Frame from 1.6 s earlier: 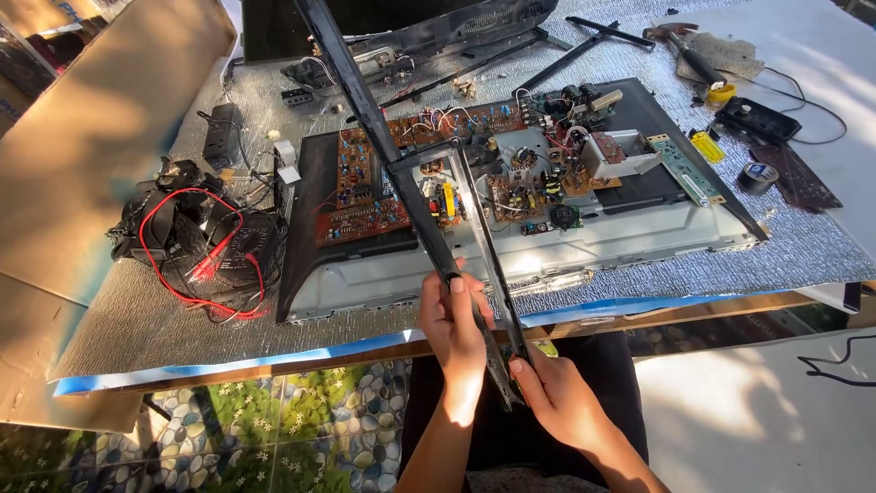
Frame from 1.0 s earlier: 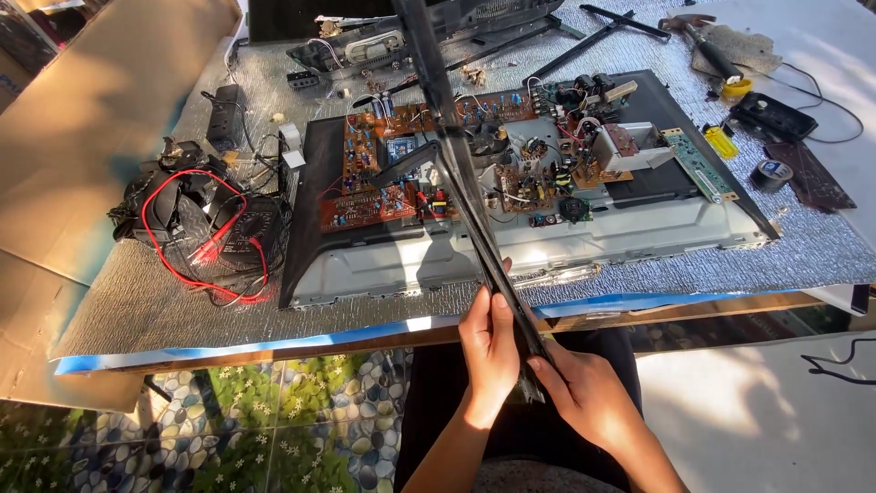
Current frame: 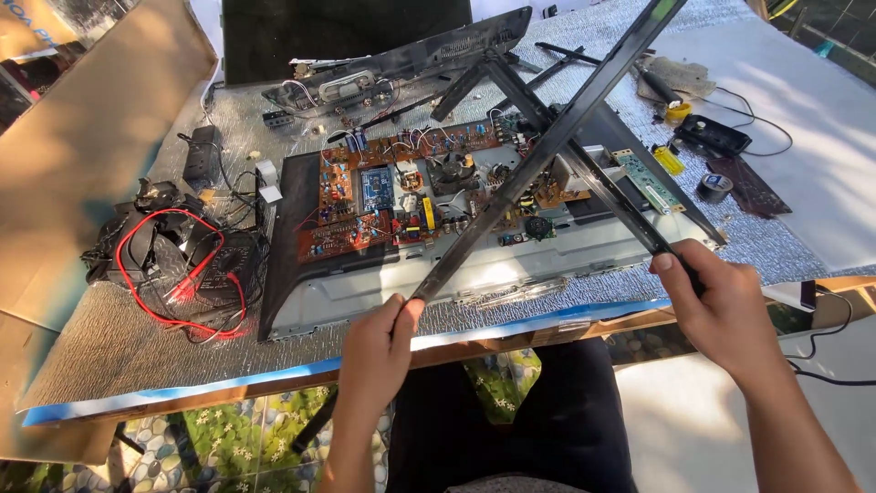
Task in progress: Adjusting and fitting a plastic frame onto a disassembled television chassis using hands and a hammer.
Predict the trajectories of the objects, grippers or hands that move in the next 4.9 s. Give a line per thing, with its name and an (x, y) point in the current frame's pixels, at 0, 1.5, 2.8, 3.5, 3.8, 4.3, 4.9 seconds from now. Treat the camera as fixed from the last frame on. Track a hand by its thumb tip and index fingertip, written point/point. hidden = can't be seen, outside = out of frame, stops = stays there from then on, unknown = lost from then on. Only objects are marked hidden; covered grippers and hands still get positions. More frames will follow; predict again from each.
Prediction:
long black plastic frame strip with green sticker: (504, 203) (393, 246) (404, 261) (402, 267) (401, 272) (405, 267) (409, 178)
shorter black plastic frame strip: (602, 185) (707, 183) (660, 232) (670, 225) (661, 231) (667, 226) (678, 101)
left hand: (411, 309)/(412, 333) (277, 366)/(281, 366) (287, 355)/(284, 378) (293, 350)/(293, 369) (296, 350)/(297, 362) (308, 337)/(307, 357) (310, 268)/(304, 284)
right hand: (664, 262)/(664, 281) (724, 291)/(725, 290) (695, 306)/(695, 313) (716, 296)/(716, 306) (707, 300)/(706, 318) (702, 285)/(686, 295) (681, 174)/(665, 186)

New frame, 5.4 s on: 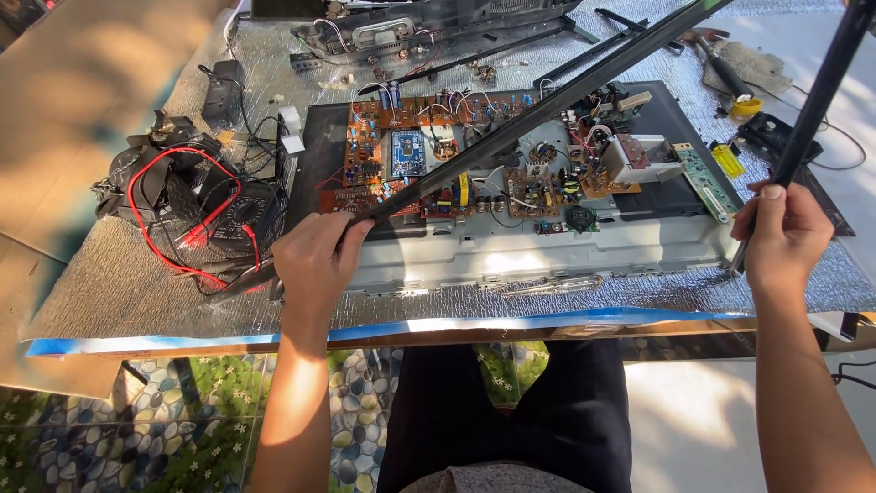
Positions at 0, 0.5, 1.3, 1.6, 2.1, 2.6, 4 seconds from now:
long black plastic frame strip with green sticker: (486, 147) (500, 131) (493, 134) (494, 135) (348, 96) (253, 154) (271, 209)
shorter black plastic frame strip: (819, 96) (818, 98) (805, 113) (808, 125) (770, 99) (578, 285) (521, 345)
left hand: (366, 220)/(353, 229) (362, 219)/(351, 239) (362, 224)/(350, 247) (361, 227)/(354, 242) (289, 186)/(281, 198) (230, 197)/(241, 192) (455, 247)/(471, 234)
right hand: (772, 186)/(751, 193) (773, 192)/(747, 199) (763, 200)/(741, 210) (762, 203)/(738, 217) (743, 225)/(714, 232) (594, 368)/(569, 370) (538, 375)/(523, 401)

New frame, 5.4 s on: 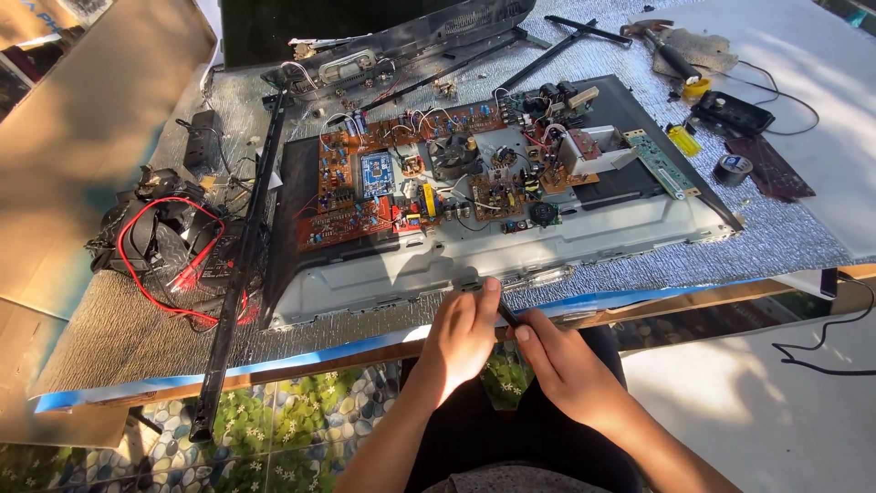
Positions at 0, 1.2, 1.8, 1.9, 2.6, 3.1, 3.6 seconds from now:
shorter black plastic frame strip: (512, 318) (523, 312) (708, 440) (714, 434) (794, 446) (703, 353) (623, 322)
left hand: (497, 280)/(484, 337) (514, 296)/(506, 306) (556, 373)/(542, 394) (569, 389)/(554, 411) (639, 424)/(624, 428) (623, 350)/(631, 365) (590, 325)/(601, 344)
right hand: (521, 332)/(524, 352) (523, 323)/(533, 353) (571, 366)/(590, 386) (579, 381)/(599, 397) (661, 406)/(662, 420) (703, 346)/(717, 384) (629, 321)/(639, 359)

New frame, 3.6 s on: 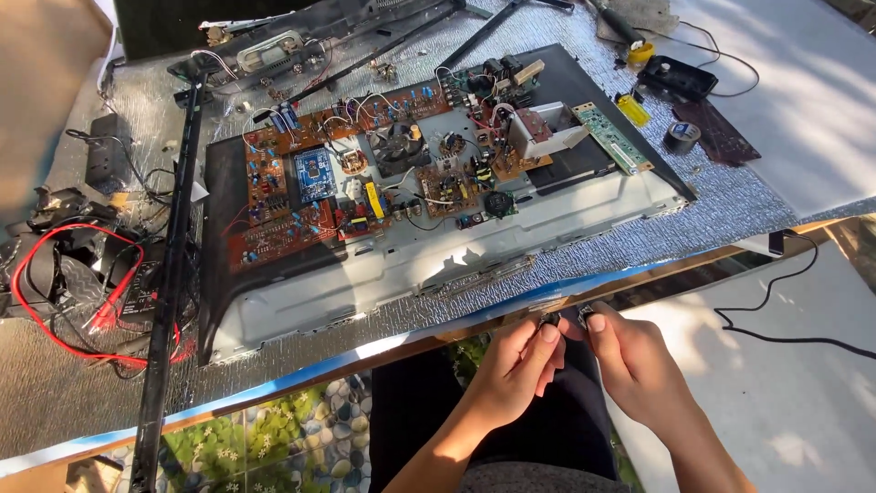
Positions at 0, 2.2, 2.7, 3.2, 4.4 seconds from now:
long black plastic frame strip with green sticker: (171, 267) (167, 234) (112, 159) (291, 160) (637, 130)
shorter black plastic frame strip: (589, 318) hidden (491, 213) (574, 154) (632, 11)
left hand: (555, 330)/(569, 346) (187, 254)/(160, 259) (161, 166)/(139, 184) (338, 204)/(341, 216) (459, 326)/(481, 306)

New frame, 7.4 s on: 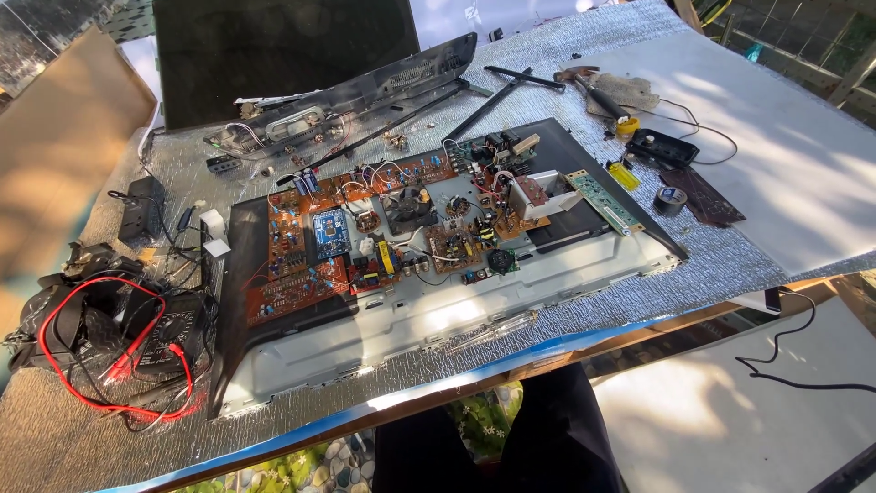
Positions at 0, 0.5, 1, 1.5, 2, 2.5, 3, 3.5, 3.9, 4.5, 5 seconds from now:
shorter black plastic frame strip: hidden hidden (510, 408) (533, 353) (532, 358) (553, 340) (536, 333) (547, 321) (547, 337) (515, 362) (540, 357)

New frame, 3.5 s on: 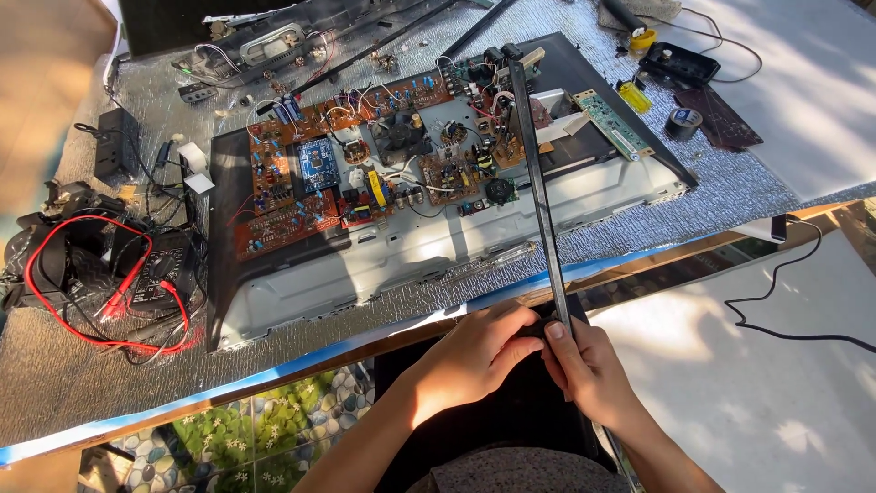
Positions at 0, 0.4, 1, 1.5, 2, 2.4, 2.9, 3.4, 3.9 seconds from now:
long black plastic frame strip with green sticker: (591, 438) (597, 434) (601, 444) (592, 451) (591, 446) (639, 424) (714, 391) (711, 358) (729, 371)
shorter black plastic frame strip: (552, 260) (550, 277) (516, 303) (542, 298) (538, 296) (555, 312) (518, 295) (512, 289) (545, 277)
left hand: (536, 341)/(532, 339) (545, 344)/(540, 306) (548, 356)/(531, 341) (554, 344)/(548, 334) (548, 345)/(546, 335) (569, 372)/(550, 359) (491, 348)/(488, 350) (478, 316)/(453, 343) (501, 302)/(477, 339)
right hand: (550, 323)/(561, 383) (554, 313)/(544, 351) (532, 332)/(549, 384) (546, 343)/(560, 384) (544, 341)/(547, 378) (561, 403)/(551, 429) (571, 374)/(605, 395) (563, 349)/(608, 373) (587, 344)/(624, 374)

